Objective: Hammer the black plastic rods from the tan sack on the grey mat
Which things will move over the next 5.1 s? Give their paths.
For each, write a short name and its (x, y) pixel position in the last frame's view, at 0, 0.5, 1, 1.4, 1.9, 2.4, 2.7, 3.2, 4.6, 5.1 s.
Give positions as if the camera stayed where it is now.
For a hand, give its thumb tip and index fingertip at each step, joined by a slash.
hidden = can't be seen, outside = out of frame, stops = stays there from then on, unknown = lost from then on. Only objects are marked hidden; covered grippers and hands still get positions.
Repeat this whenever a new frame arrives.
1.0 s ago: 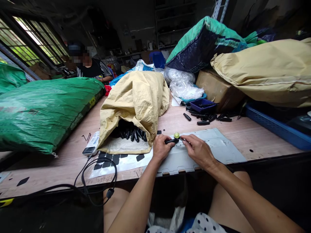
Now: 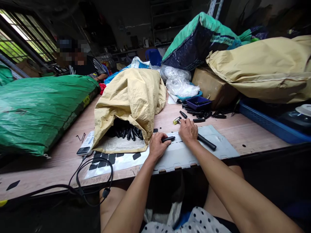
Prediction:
black plastic rod: (168, 139) (190, 212) hidden hidden hidden hidden hidden hidden hidden hidden
black plastic rod: hidden hidden hidden hidden (124, 138) (170, 137) (172, 138) (170, 139) (170, 136) hidden
left hand: (169, 140)/(167, 139) (193, 216)/(188, 209) (179, 181)/(176, 189) (134, 137)/(133, 142) (129, 140)/(126, 143) (168, 141)/(167, 139) (169, 141)/(168, 138) (169, 142)/(168, 139) (170, 141)/(170, 140) (180, 186)/(180, 187)

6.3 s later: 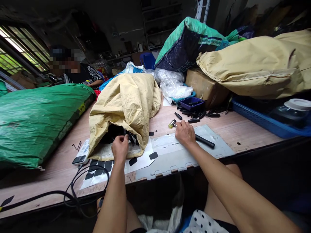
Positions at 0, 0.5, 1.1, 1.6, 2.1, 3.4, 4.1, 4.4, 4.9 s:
small hammer with yellow tip and black handle: (191, 135) (191, 135) (191, 135) (183, 151) (188, 151) (190, 136) stops
left hand: (128, 136)/(127, 139) (162, 143)/(162, 141) (165, 145)/(164, 142) (165, 145)/(164, 142) (165, 145)/(164, 142) (164, 145)/(162, 142) (170, 186)/(167, 191) (179, 187)/(177, 185) (133, 137)/(133, 138)
right hand: (178, 127)/(177, 125) (178, 127)/(177, 125) (178, 128)/(175, 123) (170, 144)/(163, 140) (176, 142)/(170, 137) (177, 128)/(175, 125) stops

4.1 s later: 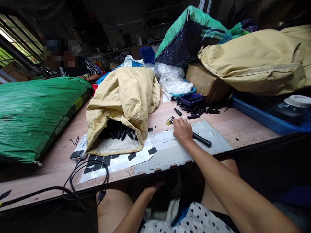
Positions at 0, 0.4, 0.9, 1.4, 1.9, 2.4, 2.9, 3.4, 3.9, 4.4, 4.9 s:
small hammer with yellow tip and black handle: (189, 133) (189, 133) (189, 133) (188, 133) (188, 132) (186, 145) (187, 147) (191, 133) (187, 131) stops
black plastic rod: hidden hidden hidden (127, 140) (162, 142) (162, 141) (162, 141) (162, 142) (161, 140) hidden hidden
left hand: (168, 180)/(165, 185) (177, 181)/(175, 180) (132, 132)/(132, 134) (133, 140)/(129, 138) (164, 144)/(163, 140) (164, 143)/(164, 140) (164, 143)/(164, 140) (163, 144)/(163, 141) (163, 142)/(162, 140) (172, 195)/(172, 194) (175, 192)/(174, 192)
right hand: (176, 124)/(174, 121) (176, 125)/(174, 121) (176, 125)/(174, 122) (176, 125)/(174, 122) (176, 125)/(174, 121) (174, 137)/(168, 132) (174, 141)/(167, 136) (178, 126)/(174, 121) (175, 123)/(173, 119) stops

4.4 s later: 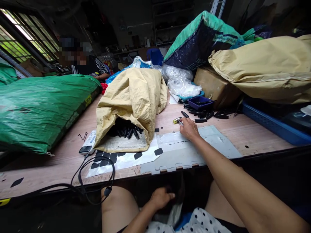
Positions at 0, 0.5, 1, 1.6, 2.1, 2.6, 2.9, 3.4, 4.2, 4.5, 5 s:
small hammer with yellow tip and black handle: (192, 135) (192, 134) (192, 134) (192, 134) (192, 134) (196, 141) (197, 150) (203, 155) (195, 134) (192, 133) (191, 133)
black plastic rod: hidden hidden hidden (159, 140) (170, 143) (169, 145) (169, 144) (169, 145) (169, 145) (169, 144) (191, 212)
left hand: (174, 198)/(175, 196) (179, 194)/(178, 194) (135, 132)/(133, 135) (159, 142)/(158, 140) (171, 146)/(169, 143) (171, 147)/(169, 143) (171, 147)/(169, 144) (171, 148)/(169, 144) (171, 148)/(170, 143) (171, 147)/(170, 143) (194, 221)/(194, 211)
right hand: (181, 125)/(180, 121) (181, 125)/(180, 121) (182, 125)/(180, 121) (181, 125)/(180, 121) (181, 125)/(180, 122) (182, 132)/(177, 128) (179, 143)/(172, 137) (186, 145)/(179, 140) (183, 125)/(181, 123) stops

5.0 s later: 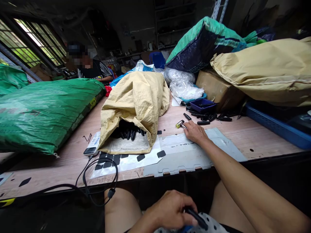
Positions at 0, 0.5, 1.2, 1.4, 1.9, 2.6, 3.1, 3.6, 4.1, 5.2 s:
small hammer with yellow tip and black handle: (195, 136) (196, 136) (195, 136) (196, 136) (195, 136) (197, 140) (196, 149) (201, 136) (193, 134) (194, 134)
black plastic rod: hidden hidden (131, 134) (130, 135) (172, 140) (172, 141) (171, 141) (173, 141) (174, 142) hidden
left hand: (199, 226)/(198, 215) (181, 186)/(184, 186) (135, 135)/(133, 137) (133, 138)/(130, 142) (172, 142)/(170, 140) (173, 144)/(171, 141) (172, 144)/(171, 141) (173, 144)/(171, 141) (174, 144)/(173, 141) (180, 185)/(179, 178)
right hand: (185, 128)/(184, 125) (185, 128)/(184, 126) (185, 128)/(183, 126) (185, 129)/(183, 125) (185, 128)/(184, 125) (185, 131)/(180, 127) (181, 141)/(174, 137) (187, 128)/(183, 124) (183, 127)/(182, 126) (183, 126)/(183, 124)

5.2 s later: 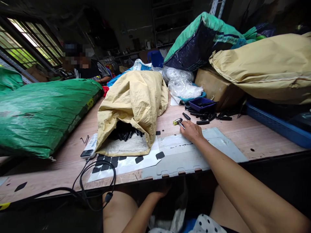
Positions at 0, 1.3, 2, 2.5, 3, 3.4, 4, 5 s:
small hammer with yellow tip and black handle: (193, 135) (193, 134) (193, 135) (195, 141) (190, 152) (192, 152) (197, 153) (193, 136)
black plastic rod: hidden (130, 142) (168, 142) stops
left hand: (179, 186)/(179, 179) (133, 143)/(129, 142) (170, 145)/(169, 142) (171, 146)/(171, 142) (171, 145)/(170, 143) stops
right hand: (181, 126)/(181, 125) (182, 127)/(182, 125) (180, 127)/(181, 125) (182, 133)/(178, 130) (177, 145)/(171, 141) (177, 145)/(171, 140) (183, 144)/(178, 140) (181, 128)/(181, 126)

